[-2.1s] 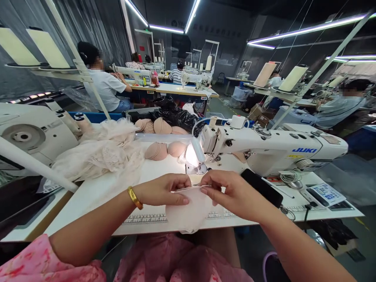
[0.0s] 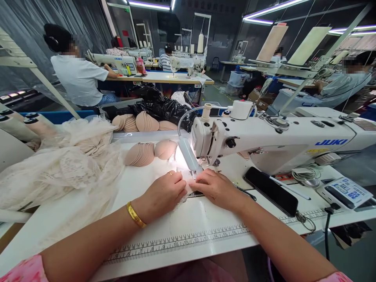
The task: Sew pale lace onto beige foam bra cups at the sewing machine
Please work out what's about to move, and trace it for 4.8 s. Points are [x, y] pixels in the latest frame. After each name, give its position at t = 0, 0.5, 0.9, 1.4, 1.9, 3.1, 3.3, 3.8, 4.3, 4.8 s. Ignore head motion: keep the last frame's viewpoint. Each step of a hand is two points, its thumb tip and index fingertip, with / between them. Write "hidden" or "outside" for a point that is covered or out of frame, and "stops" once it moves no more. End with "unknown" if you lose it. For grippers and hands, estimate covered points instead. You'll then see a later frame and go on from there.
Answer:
beige foam bra cup with pale lace: [181, 182] [184, 181] [183, 177] [182, 169] [181, 169] [180, 223] [180, 223] [187, 215] [190, 220] [192, 192]
left hand: [185, 185]/[178, 193] [188, 190]/[187, 194] [189, 188]/[191, 191] [191, 180]/[190, 184] [191, 177]/[189, 180] [166, 206]/[174, 202] [168, 207]/[173, 200] [171, 202]/[175, 197] [185, 222]/[192, 210] [184, 197]/[181, 203]
right hand: [203, 183]/[192, 187] [202, 192]/[194, 199] [202, 187]/[193, 187] [202, 180]/[194, 180] [203, 179]/[196, 178] [192, 229]/[199, 192] [190, 230]/[199, 195] [194, 221]/[203, 190] [197, 238]/[205, 189] [205, 179]/[195, 186]

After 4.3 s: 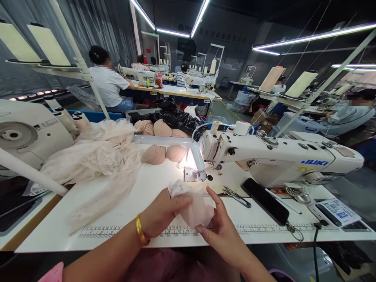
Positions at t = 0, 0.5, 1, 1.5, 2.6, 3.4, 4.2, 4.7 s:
beige foam bra cup with pale lace: [195, 207] [196, 191] [198, 190] [197, 190] [197, 185] [200, 181] stops
left hand: [194, 201]/[198, 198] [189, 194]/[187, 198] [191, 194]/[188, 197] [189, 193]/[187, 196] [184, 180]/[185, 185] [192, 177]/[191, 185] [189, 192]/[190, 188] [187, 179]/[190, 185]
right hand: [199, 224]/[208, 188] [208, 182]/[199, 186] [207, 182]/[200, 184] [210, 181]/[200, 183] [208, 189]/[199, 190] [213, 177]/[207, 178] [212, 181]/[204, 182] [212, 182]/[201, 175]

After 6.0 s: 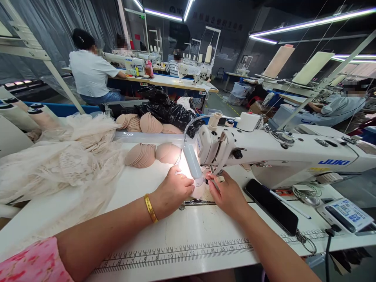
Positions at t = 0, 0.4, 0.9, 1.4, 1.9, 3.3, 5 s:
beige foam bra cup with pale lace: [199, 190] [190, 181] [189, 176] [186, 167] [167, 159] [186, 173] hidden
left hand: [183, 185]/[187, 192] [185, 192]/[189, 199] [183, 183]/[183, 190] [185, 144]/[182, 139] [152, 157]/[153, 147] [191, 186]/[190, 187] [97, 214]/[109, 198]
right hand: [211, 180]/[207, 178] [209, 193]/[201, 198] [207, 190]/[196, 187] [206, 189]/[197, 187] [206, 188]/[198, 187] [206, 188]/[198, 186] [218, 248]/[209, 229]

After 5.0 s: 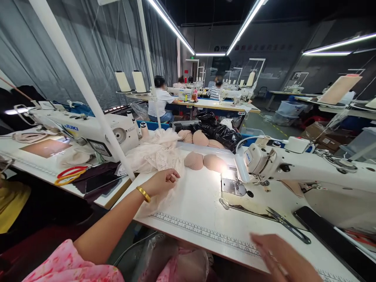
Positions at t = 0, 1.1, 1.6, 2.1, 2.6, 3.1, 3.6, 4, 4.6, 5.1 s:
pale lace piece: [162, 188] [216, 204] [223, 198] [214, 205] [212, 207] [212, 208] [212, 202] [215, 205] [214, 217] [219, 186]
beige foam bra cup: hidden hidden hidden hidden hidden hidden [215, 160] [212, 166] [216, 214] [222, 189]
metal scissors: [287, 224] [227, 209] [279, 209] stops
left hand: [175, 186]/[179, 180] [224, 217]/[228, 195] [205, 192]/[214, 188] [226, 193]/[221, 198] [216, 195]/[209, 192] [215, 187]/[206, 200] [214, 159]/[216, 157] [207, 164]/[203, 164] [221, 205]/[218, 197] [221, 197]/[221, 203]
right hand: [263, 244]/[253, 228] [228, 209]/[227, 215] [255, 215]/[249, 203] [242, 215]/[234, 198] [225, 207]/[225, 198] [235, 192]/[234, 202] [228, 189]/[227, 200] [231, 188]/[229, 197] [228, 198]/[228, 201] [237, 197]/[231, 200]

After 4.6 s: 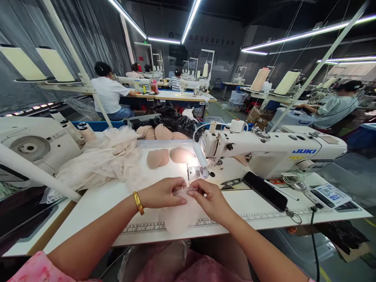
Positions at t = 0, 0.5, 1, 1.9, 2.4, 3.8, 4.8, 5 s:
pale lace piece: [179, 211] [185, 179] [193, 179] [190, 168] [189, 163] [186, 197] stops
beige foam bra cup: [181, 208] [187, 180] [194, 179] [193, 171] [192, 167] [192, 189] [192, 201] [193, 202]
left hand: [185, 198]/[182, 190] [186, 188]/[188, 194] [191, 180]/[193, 185] [199, 177]/[199, 180] [200, 174]/[197, 177] [169, 192]/[170, 189] [180, 184]/[185, 187] [186, 185]/[191, 188]
right hand: [190, 189]/[191, 191] [202, 183]/[197, 188] [209, 180]/[202, 183] [209, 179]/[202, 179] [211, 179]/[202, 177] [201, 179]/[202, 172] [197, 204]/[205, 187] [197, 205]/[205, 187]

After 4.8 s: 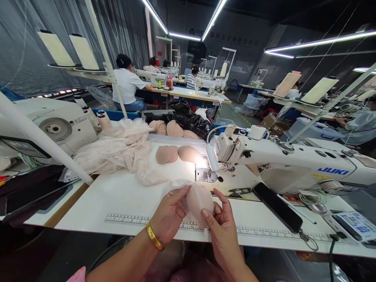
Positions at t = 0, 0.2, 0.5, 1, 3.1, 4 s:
pale lace piece: [191, 200] [193, 200] [196, 198] [211, 236] [212, 197] [212, 188]
beige foam bra cup: [200, 204] [200, 205] [203, 201] [214, 224] [207, 184] [207, 178]
left hand: [190, 184]/[194, 188] [196, 186]/[199, 190] [200, 187]/[204, 189] [205, 226]/[208, 227] [192, 182]/[197, 185] [195, 179]/[199, 180]
right hand: [205, 208]/[213, 191] [204, 208]/[213, 191] [206, 206]/[215, 190] [214, 202]/[211, 198] [223, 182]/[216, 188] [227, 177]/[220, 174]

